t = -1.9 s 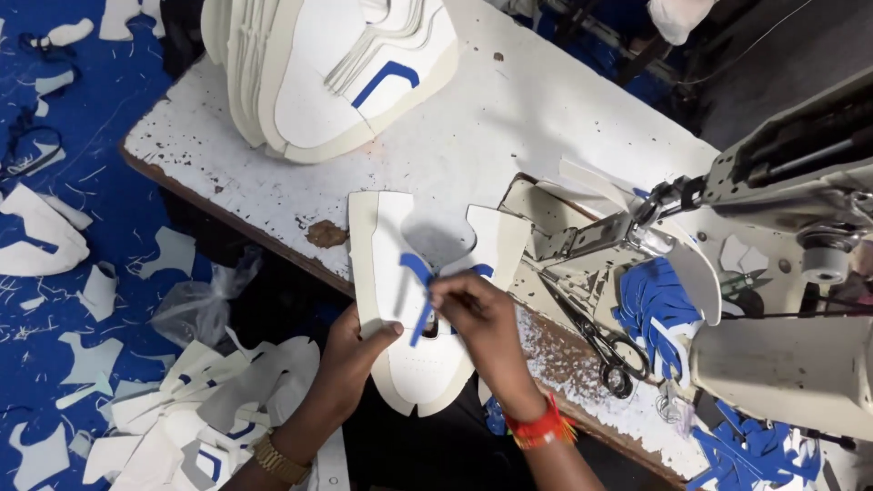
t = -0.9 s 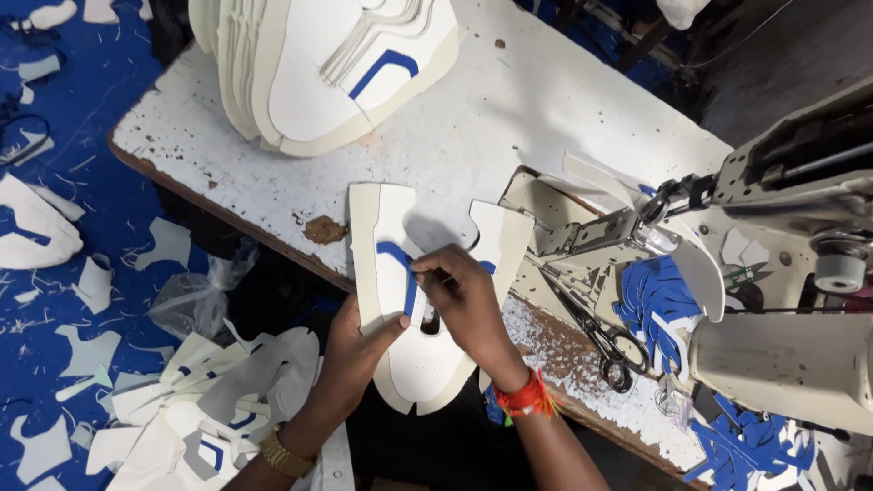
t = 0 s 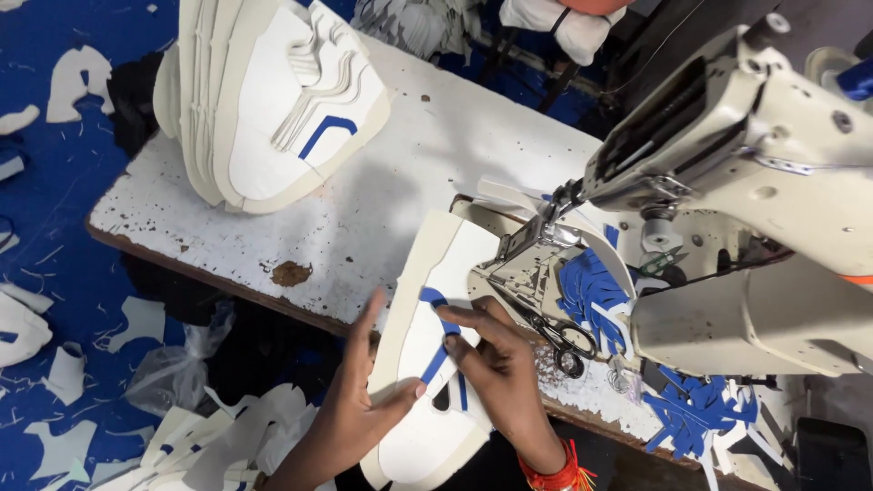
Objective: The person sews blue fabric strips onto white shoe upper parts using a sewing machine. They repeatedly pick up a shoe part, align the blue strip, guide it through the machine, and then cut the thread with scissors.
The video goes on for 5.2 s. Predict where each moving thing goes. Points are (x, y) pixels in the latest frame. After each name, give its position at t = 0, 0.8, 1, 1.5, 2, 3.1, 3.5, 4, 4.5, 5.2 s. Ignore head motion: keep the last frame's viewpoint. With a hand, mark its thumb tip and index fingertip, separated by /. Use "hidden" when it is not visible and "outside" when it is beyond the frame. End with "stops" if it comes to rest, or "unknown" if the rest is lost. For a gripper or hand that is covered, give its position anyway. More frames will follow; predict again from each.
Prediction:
white shoe upper: (423, 371) (477, 375) (479, 373) (492, 347) (480, 277) (475, 233) (486, 262) (512, 250) (528, 250) (548, 268)
blue fabric strip: (449, 331) (503, 325) (511, 335) (529, 335) (529, 275) (520, 249) (529, 243) (538, 220) (543, 207) (534, 208)
left hand: (422, 380)/(391, 300) (484, 375)/(496, 363) (485, 378)/(501, 367) (496, 355)/(524, 342) (496, 266)/(525, 267) (496, 220)/(516, 234) (504, 251)/(525, 242) (521, 227)/(539, 218) (530, 234)/(542, 217) (540, 250)/(548, 228)
right hand: (451, 347)/(440, 314) (510, 342)/(506, 308) (524, 336)/(518, 318) (553, 329)/(552, 299) (563, 277)/(567, 245) (536, 271)/(568, 228) (543, 275)/(564, 220) (559, 265)/(573, 203) (579, 260)/(574, 203) (604, 279)/(589, 227)

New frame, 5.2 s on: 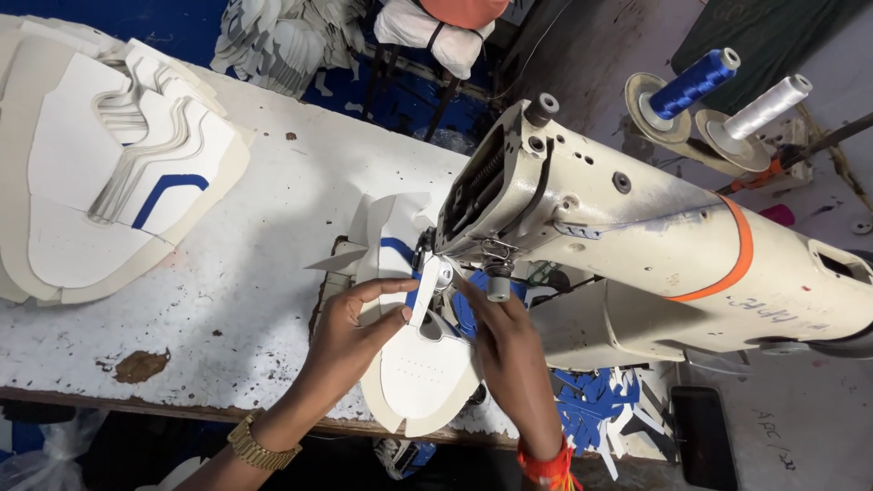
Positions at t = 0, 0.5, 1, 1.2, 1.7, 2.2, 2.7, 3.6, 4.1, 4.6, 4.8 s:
white shoe upper: (423, 330) (432, 341) (441, 330) (433, 329) (433, 310) (441, 280) (423, 287) (391, 268) (391, 268) (436, 272) (419, 281)
blue fabric strip: (412, 263) (425, 271) (423, 268) (418, 268) (417, 248) (423, 225) (388, 231) (388, 231) (388, 231) (414, 227) (388, 259)
black-handled scissors: hidden hidden hidden hidden hidden hidden (451, 393) (361, 356) (361, 333) (401, 350) (393, 360)
white shoe upper: (349, 245) (349, 245) (349, 245) (349, 245) (349, 245) (349, 245) (344, 216) (283, 215) (267, 127) (339, 95) hidden
left hand: (411, 316)/(419, 290) (414, 319)/(426, 294) (415, 318)/(424, 294) (414, 320)/(423, 295) (419, 295)/(412, 288) (415, 276)/(411, 267) (399, 251)/(382, 232) (349, 275)/(342, 267) (321, 184)/(304, 148) (420, 205)/(433, 190) (414, 256)/(421, 249)
right hand: (477, 333)/(455, 285) (490, 371)/(484, 342) (491, 345)/(507, 308) (453, 363)/(478, 320) (459, 332)/(483, 291) (469, 297)/(481, 275) (479, 402)/(471, 366) (381, 396)/(391, 333) (394, 371)/(383, 316) (428, 394)/(425, 361) (434, 399)/(438, 359)

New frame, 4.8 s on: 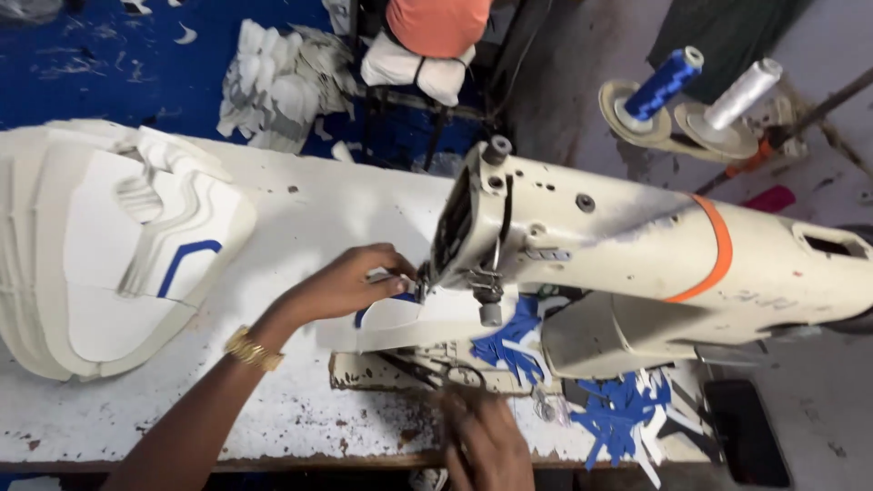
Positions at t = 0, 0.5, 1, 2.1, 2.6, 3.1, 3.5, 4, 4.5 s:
white shoe upper: (409, 316) (373, 348) (383, 355) (410, 326) (409, 310) (395, 310) (390, 312) stops
blue fabric strip: (375, 300) (353, 336) (366, 362) (400, 352) (404, 322) (404, 320) (393, 332) (392, 329) (401, 305)
left hand: (409, 286)/(416, 276) (399, 308)/(403, 293) (394, 321)/(395, 293) (402, 341)/(391, 301) (404, 308)/(396, 269) (403, 290)/(418, 271) (397, 332)/(375, 290) (395, 311)/(388, 281) (408, 281)/(422, 263)
right hand: (446, 427)/(444, 386) (438, 372)/(424, 314) (445, 361)/(423, 308) (451, 363)/(424, 328) (431, 355)/(430, 297) (456, 363)/(427, 304) (442, 365)/(422, 309) (433, 353)/(419, 307) (433, 356)/(421, 307)

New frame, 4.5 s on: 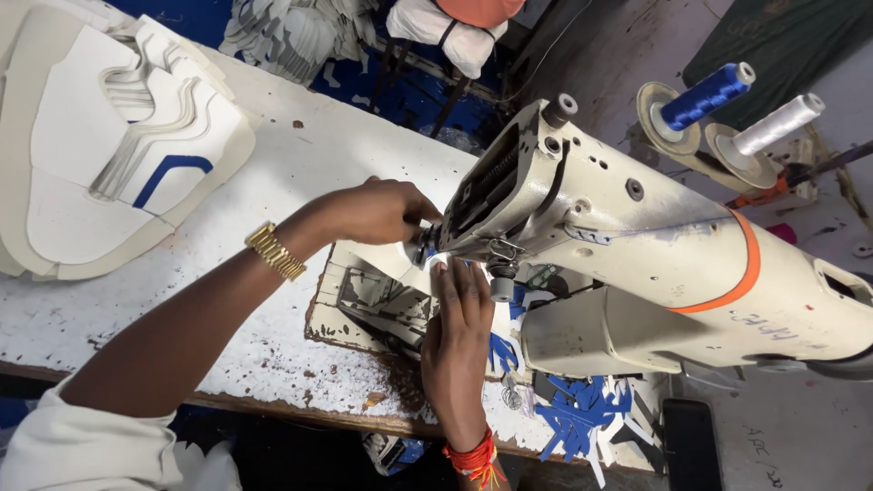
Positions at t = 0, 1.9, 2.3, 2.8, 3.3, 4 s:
white shoe upper: (406, 259) (398, 235) stops
blue fabric strip: (428, 254) (431, 232) stops
white shoe upper: (116, 164) hidden (277, 347) (288, 344) (291, 350) (294, 376)
blue fabric strip: hidden hidden hidden hidden (530, 369) (278, 329)
right hand: (443, 315)/(442, 263) (484, 356)/(489, 332) (526, 315)/(523, 294) (516, 317)/(511, 305) (545, 359)/(553, 359) (294, 350)/(286, 333)

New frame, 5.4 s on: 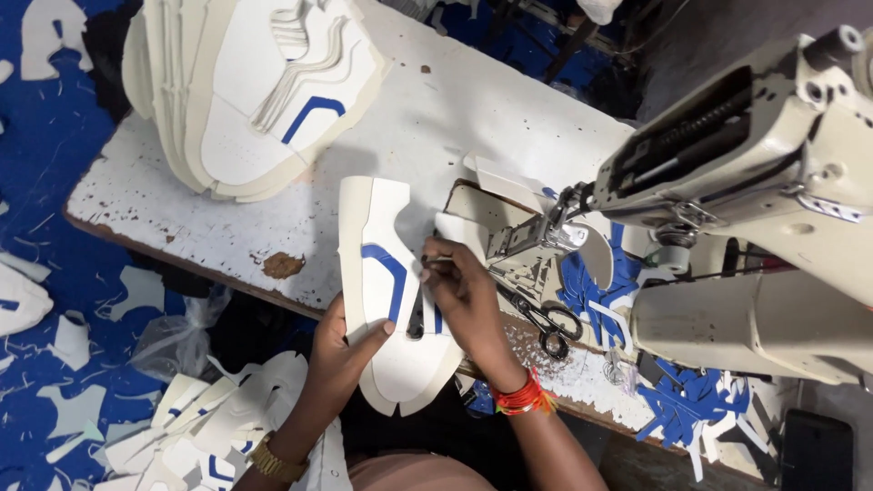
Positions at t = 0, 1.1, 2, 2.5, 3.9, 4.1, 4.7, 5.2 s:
white shoe upper: (402, 314) (417, 331) (441, 352) (475, 315) (465, 246) (463, 248) (486, 268) (499, 259)
blue fabric strip: (397, 271) (427, 286) (469, 317) (539, 295) (533, 250) (531, 248) (550, 232) (556, 208)
left hand: (390, 323)/(382, 294) (420, 340)/(424, 322) (435, 359)/(454, 338) (491, 306)/(512, 294) (488, 232)/(509, 242) (485, 234)/(505, 243) (502, 255)/(524, 243) (512, 229)/(533, 219)
right hand: (430, 272)/(429, 244) (426, 299)/(417, 264) (472, 317)/(463, 284) (549, 302)/(556, 270) (529, 276)/(559, 236) (531, 274)/(562, 234) (544, 268)/(564, 224) (548, 261)/(564, 219)

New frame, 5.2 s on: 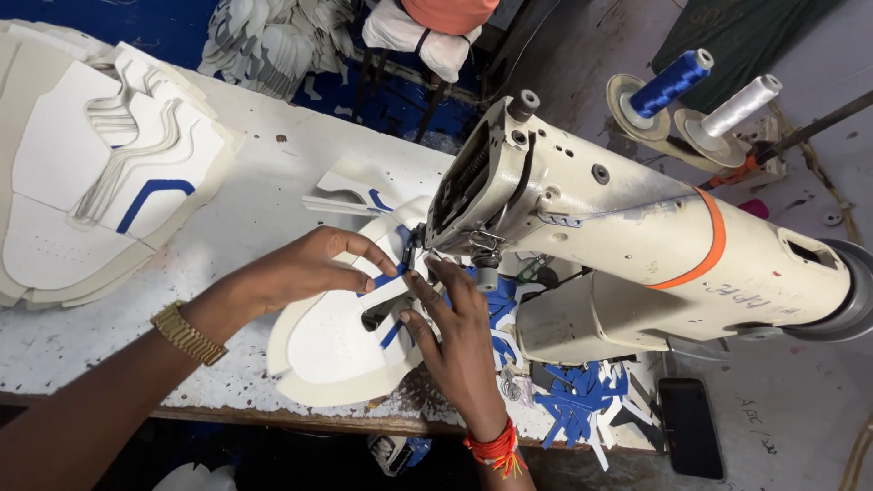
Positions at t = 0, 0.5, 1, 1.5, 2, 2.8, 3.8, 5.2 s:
white shoe upper: (352, 198) (352, 198) (352, 198) (352, 198) (352, 198) (352, 198) (268, 208) (267, 226)
white shoe upper: (366, 321) (389, 325) (408, 336) (422, 338) (419, 332) (422, 293) (414, 273) (414, 273)
blue fabric strip: (402, 266) (402, 261) (397, 268) (402, 274) (400, 268) (400, 237) (392, 238) (392, 238)
black-handled scissors: hidden hidden hidden hidden hidden hidden (392, 375) (363, 334)
left hand: (371, 291)/(391, 277) (387, 307)/(399, 284) (397, 320)/(403, 292) (402, 325)/(407, 295) (401, 321)/(404, 291) (404, 290)/(399, 266) (342, 264)/(336, 250) (335, 280)/(330, 271)
right hand: (405, 315)/(412, 274) (428, 308)/(419, 270) (501, 317)/(497, 301) (467, 355)/(477, 326) (446, 353)/(465, 321) (457, 305)/(475, 275) (399, 424)/(399, 377) (373, 375)/(371, 321)

